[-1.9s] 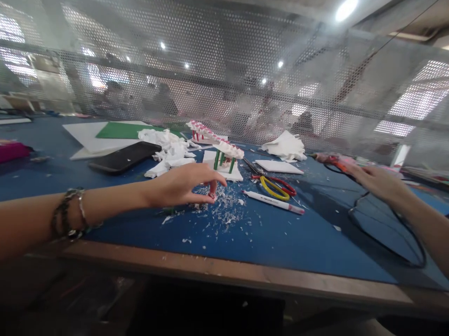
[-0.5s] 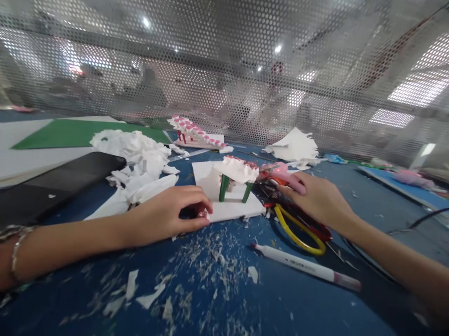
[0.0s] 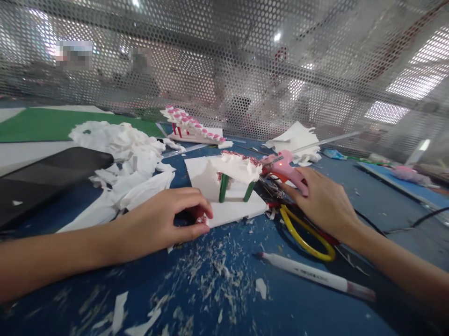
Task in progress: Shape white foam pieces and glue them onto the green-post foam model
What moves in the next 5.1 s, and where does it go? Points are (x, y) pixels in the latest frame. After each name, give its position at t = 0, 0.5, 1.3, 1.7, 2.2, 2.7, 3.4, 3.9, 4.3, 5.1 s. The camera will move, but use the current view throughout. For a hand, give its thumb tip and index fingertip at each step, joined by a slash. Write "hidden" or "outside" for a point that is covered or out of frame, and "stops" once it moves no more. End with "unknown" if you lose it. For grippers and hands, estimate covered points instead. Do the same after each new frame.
pink hot glue gun: (284, 168) (284, 168) (284, 169) (306, 173) (338, 188) (373, 204) (380, 207) stops
small red-and-white foam piece: (202, 219) (202, 220) (202, 220) (201, 217) (201, 211) (202, 214) (256, 244) (268, 188) hidden hidden
left hand: (207, 224)/(207, 221) (208, 225)/(208, 221) (208, 225)/(208, 222) (205, 222)/(209, 207) (204, 213)/(207, 193) (207, 215)/(208, 191) (257, 252)/(260, 194) (215, 177)/(212, 169) (213, 200)/(209, 174) (211, 200)/(207, 176)
right hand: (283, 183)/(291, 180) (286, 181)/(291, 182) (287, 183)/(294, 188) (308, 178)/(312, 185) unknown

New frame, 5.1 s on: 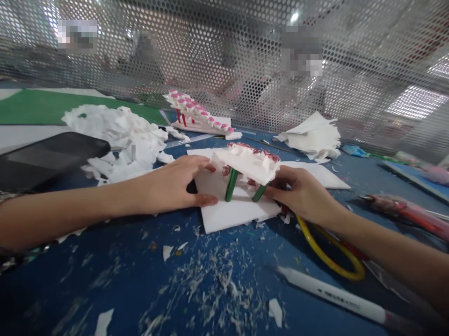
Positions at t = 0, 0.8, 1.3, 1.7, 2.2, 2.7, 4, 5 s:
right hand: (259, 190)/(260, 193) (257, 185)/(259, 189) (275, 197)/(258, 197) (271, 198)/(257, 203) (264, 199)/(253, 199) (260, 200)/(253, 199) (262, 200)/(254, 200) (263, 197)/(255, 205)

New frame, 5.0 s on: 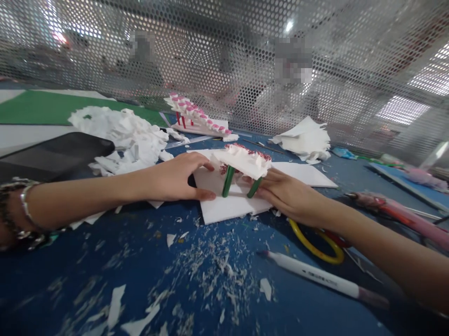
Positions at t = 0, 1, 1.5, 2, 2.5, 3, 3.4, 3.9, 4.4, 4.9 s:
white foam model with green posts: (236, 180) (234, 168) hidden (206, 311) (206, 299) (199, 277) (213, 285) (213, 283) (211, 269) (202, 271)
white marker with red ends: (320, 277) (320, 277) (320, 277) (320, 277) (320, 277) (320, 277) (320, 277) (320, 277) (320, 277) (348, 311)
left hand: (215, 196)/(213, 172) (221, 173)/(221, 175) unknown
right hand: (257, 191)/(250, 200) (305, 189)/(297, 168) unknown

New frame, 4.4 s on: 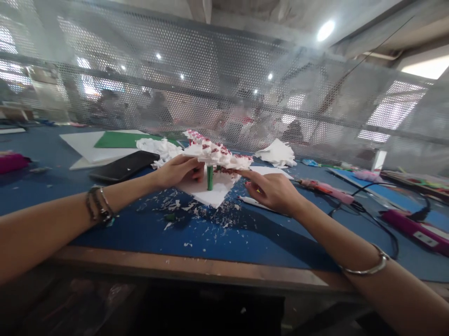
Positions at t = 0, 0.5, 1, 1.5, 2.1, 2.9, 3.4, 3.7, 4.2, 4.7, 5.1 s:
white foam model with green posts: (213, 174) (210, 176) (214, 188) stops
white marker with red ends: (254, 203) (268, 206) (273, 207) (275, 212) (280, 219) stops
left hand: (202, 161)/(194, 175) (205, 164)/(197, 178) (210, 181)/(209, 186) (207, 196)/(208, 194) stops
right hand: (247, 186)/(238, 174) (251, 204)/(256, 204) (261, 200)/(262, 200) (246, 193)/(240, 192) (242, 196)/(226, 187) (239, 192)/(231, 184) (240, 191)/(233, 185) (239, 192)/(230, 185) (240, 191)/(230, 187) (237, 191)/(227, 185) (239, 190)/(229, 190)

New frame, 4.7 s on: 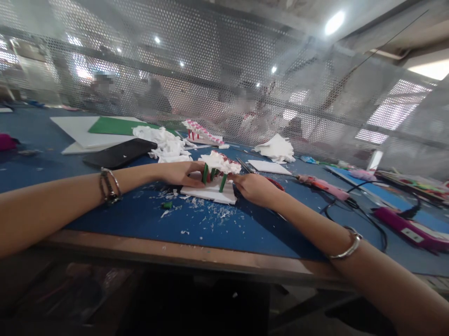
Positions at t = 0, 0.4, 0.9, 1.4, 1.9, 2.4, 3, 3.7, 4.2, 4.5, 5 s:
white foam model with green posts: (215, 178) (215, 178) (215, 178) (215, 179) (214, 177) (215, 178) (215, 177) (222, 137) (214, 141) stops
thin white foam sheet: (176, 161) (176, 161) (176, 161) (176, 161) (176, 161) (176, 161) (176, 161) (171, 159) (160, 154) (169, 138) (204, 125)
left hand: (203, 186)/(205, 184) (203, 186)/(206, 183) (203, 186)/(206, 182) (202, 186)/(206, 182) (200, 181)/(200, 181) (201, 180)/(206, 182) (185, 161)/(188, 160) (176, 165)/(181, 159) (170, 156)/(174, 158) (189, 136)/(182, 146) (192, 143)/(193, 143)
right hand: (236, 183)/(226, 177) (238, 183)/(228, 182) (237, 184)/(224, 179) (238, 183)/(228, 180) (239, 185)/(225, 176) (243, 186)/(224, 178) (235, 187)/(225, 180) (226, 150)/(224, 152) (213, 152)/(213, 152) (194, 143)/(195, 124) (229, 132)/(236, 144)

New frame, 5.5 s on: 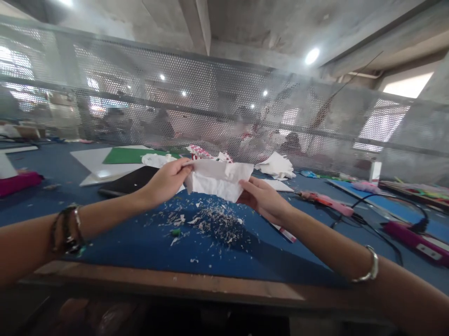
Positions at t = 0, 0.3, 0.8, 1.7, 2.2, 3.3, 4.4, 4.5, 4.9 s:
thin white foam sheet: (219, 179) (223, 188) (223, 194) (219, 238) (221, 231) (222, 223) (221, 224) (219, 226) (225, 220)
left hand: (192, 166)/(196, 171) (209, 186)/(217, 180) (203, 195)/(204, 200) (197, 236)/(207, 246) (209, 248)/(206, 252) (211, 248)/(204, 255) (200, 264)/(194, 270) (199, 240)/(195, 246) (212, 250)/(214, 245)
right hand: (238, 181)/(233, 181) (229, 192)/(230, 192) (247, 202)/(257, 208) (243, 234)/(240, 237) (226, 244)/(226, 246) (221, 257)/(223, 257) (221, 246)/(225, 252) stops

